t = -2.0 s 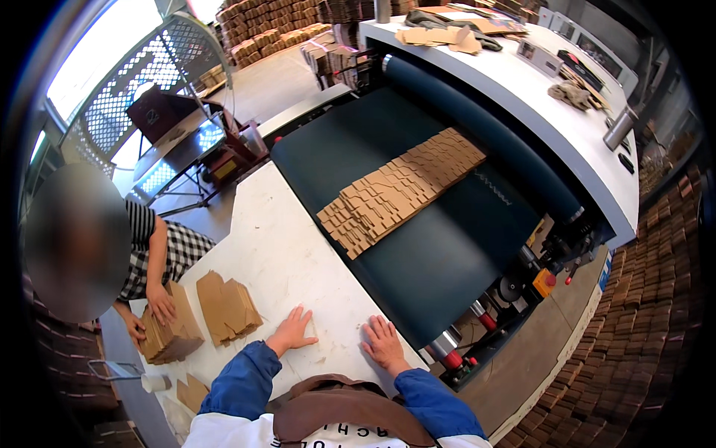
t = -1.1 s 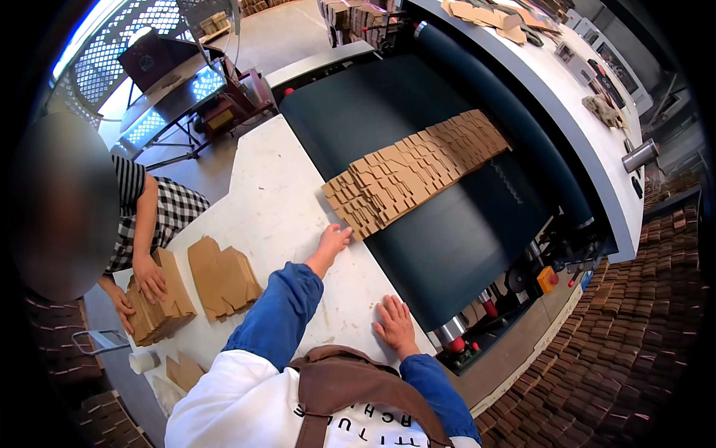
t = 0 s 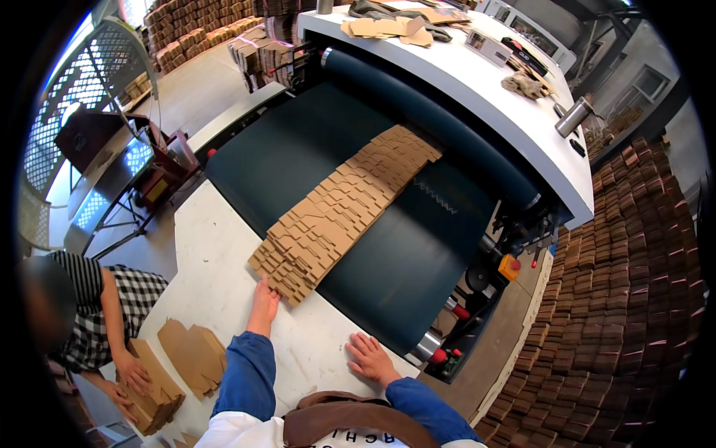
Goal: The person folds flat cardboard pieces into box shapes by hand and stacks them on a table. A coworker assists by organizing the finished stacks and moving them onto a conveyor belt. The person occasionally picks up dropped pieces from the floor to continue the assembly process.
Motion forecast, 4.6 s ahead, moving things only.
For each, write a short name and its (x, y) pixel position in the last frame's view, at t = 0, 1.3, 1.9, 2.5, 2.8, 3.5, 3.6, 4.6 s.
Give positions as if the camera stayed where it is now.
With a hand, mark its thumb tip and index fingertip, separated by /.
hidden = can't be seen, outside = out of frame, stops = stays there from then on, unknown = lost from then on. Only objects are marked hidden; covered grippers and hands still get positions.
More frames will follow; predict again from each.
stack of flat brown cardboard box blanks: (336, 215) (373, 179) (374, 184) (367, 186) (379, 178) (320, 303) (316, 321) (329, 377)
left hand: (263, 274)/(270, 272) (337, 202)/(341, 200) (332, 208)/(341, 207) (333, 203)/(338, 201) (361, 188)/(359, 188) (269, 344)/(283, 334) (275, 356)/(283, 345) (349, 436)/(314, 412)
right hand: (351, 363)/(348, 344) (349, 364)/(346, 346) (350, 364)/(347, 345) (384, 205)/(393, 187) (393, 149)/(409, 142) (340, 310)/(349, 290) (340, 318)/(350, 300) (361, 373)/(350, 359)

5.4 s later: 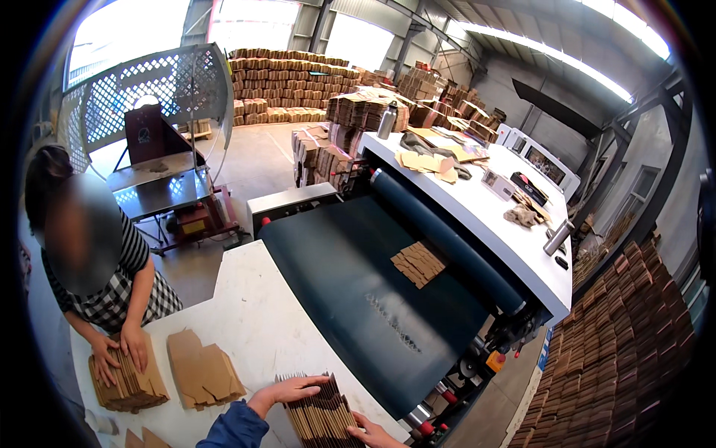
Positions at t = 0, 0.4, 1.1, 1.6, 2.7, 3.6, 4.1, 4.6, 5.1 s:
stack of flat brown cardboard box blanks: (321, 417) (323, 408) (317, 411) (323, 411) (317, 402) (279, 414) (288, 414) (295, 418) (275, 408)
left hand: (320, 390)/(329, 381) (337, 391)/(349, 388) (337, 398)/(348, 398) (342, 399)/(350, 397) (314, 420)/(298, 403) (260, 428)/(253, 412) (299, 431)/(290, 412) (310, 433)/(305, 419) (400, 367)/(398, 358)
right hand: (348, 427)/(351, 415) (346, 426)/(350, 412) (335, 425)/(344, 409) (333, 431)/(346, 412) (333, 424)/(344, 408) (300, 419)/(301, 404) (325, 414)/(312, 419) (314, 425)/(330, 405) (324, 432)/(326, 419)

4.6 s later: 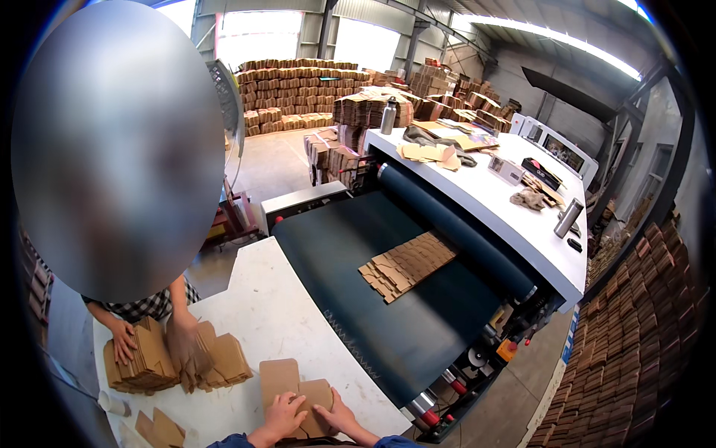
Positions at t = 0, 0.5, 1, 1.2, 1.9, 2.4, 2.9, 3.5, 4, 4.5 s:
stack of flat brown cardboard box blanks: (295, 399) (274, 386) (280, 395) (284, 399) (280, 395) (284, 396) (280, 396) (283, 396) (284, 389) (154, 369)
left hand: (307, 412)/(303, 399) (394, 347)/(394, 339) (377, 336)/(375, 332) (383, 346)/(378, 338) (380, 347)/(380, 339) (384, 349)/(378, 344) (383, 333)/(379, 326) (367, 310)/(378, 315) (384, 308)/(390, 311) (229, 364)/(227, 359)
right hand: (314, 406)/(332, 388) (323, 414)/(328, 402) (325, 423)/(331, 414) (323, 422)/(330, 415) (322, 422)/(331, 411) (347, 432)/(353, 415) (339, 420)/(345, 404) (334, 413)/(339, 400) (337, 414)/(341, 398) (346, 383)/(349, 364)

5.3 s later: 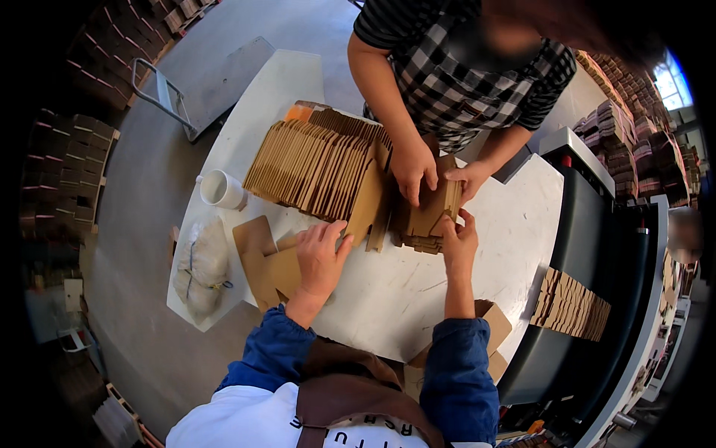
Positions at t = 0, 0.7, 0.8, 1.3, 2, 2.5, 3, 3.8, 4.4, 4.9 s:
single flat brown cardboard box blank: (368, 202) (368, 195) (371, 196) (370, 196) (367, 243) (379, 303) (451, 275) (457, 277) (503, 308) (513, 318)
left hand: (349, 238)/(344, 226) (347, 236)/(341, 225) (345, 237)/(340, 226) (342, 241)/(337, 228) (239, 207)/(230, 199) (241, 192)/(231, 196) (213, 167)/(223, 179) (216, 175)/(222, 183) (448, 199)/(456, 197) (447, 248)/(460, 224)
right hand: (446, 216)/(460, 211) (453, 230)/(457, 214) (434, 233)/(440, 214) (435, 201)/(446, 185) (392, 264)/(386, 254) (415, 309)/(418, 296) (441, 271)/(428, 257) (454, 279)/(433, 264) (487, 311)/(467, 294) (502, 321)/(481, 303)

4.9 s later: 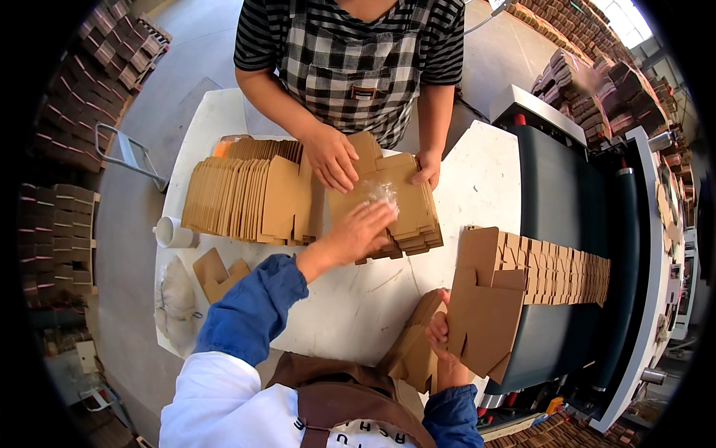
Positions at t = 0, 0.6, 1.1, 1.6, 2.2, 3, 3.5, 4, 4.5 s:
single flat brown cardboard box blank: (486, 302) (386, 287) (351, 304) (343, 313) (339, 316) (373, 322) (382, 324) (358, 323) (340, 330)
left hand: (386, 241)/(392, 212) (324, 247)/(342, 233) (324, 317)/(331, 296) (316, 324)/(329, 320) (318, 343)/(327, 315) (368, 353)/(385, 329) (341, 240)/(345, 223) (336, 356)/(346, 332) (352, 362)/(364, 332)
right hand: (472, 309)/(443, 293) (430, 302)/(424, 297) (391, 311)/(393, 306) (382, 320)/(391, 311) (379, 320)/(385, 311) (382, 348)/(392, 321) (428, 333)/(429, 330) (406, 321)/(398, 315) (387, 325)/(380, 320)

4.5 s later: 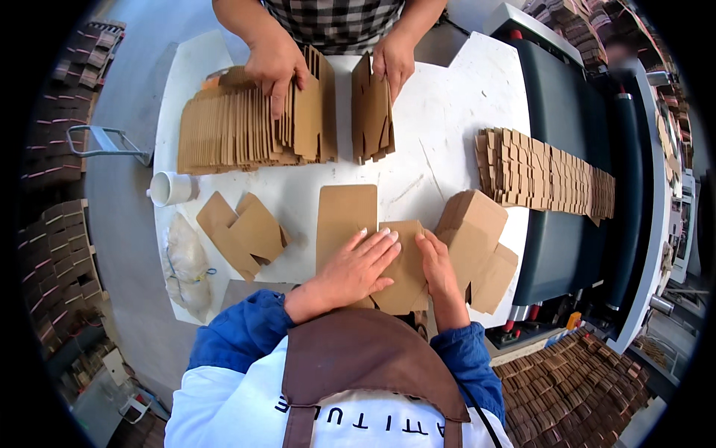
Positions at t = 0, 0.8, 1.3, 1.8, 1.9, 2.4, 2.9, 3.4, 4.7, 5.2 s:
single flat brown cardboard box blank: (369, 249) (424, 232) (413, 224) (403, 222) (403, 219) (399, 225) (402, 206) (380, 204) (355, 188) (445, 237)
left hand: (389, 282)/(397, 246) (426, 260)/(432, 219) (413, 255)/(412, 219) (384, 230)/(381, 199) (379, 226)/(377, 199) (364, 217)/(360, 191) (365, 230)/(363, 207) (386, 243)/(378, 215) (351, 226)/(345, 188) (418, 268)/(424, 230)
right hand: (419, 236)/(409, 232) (459, 219)/(456, 216) (440, 211)/(442, 205) (430, 207)/(432, 202) (431, 208)/(434, 204) (432, 208)/(435, 203) (435, 190)/(439, 197) (406, 194)/(412, 190) (429, 248)/(439, 238) (485, 278)/(497, 278)

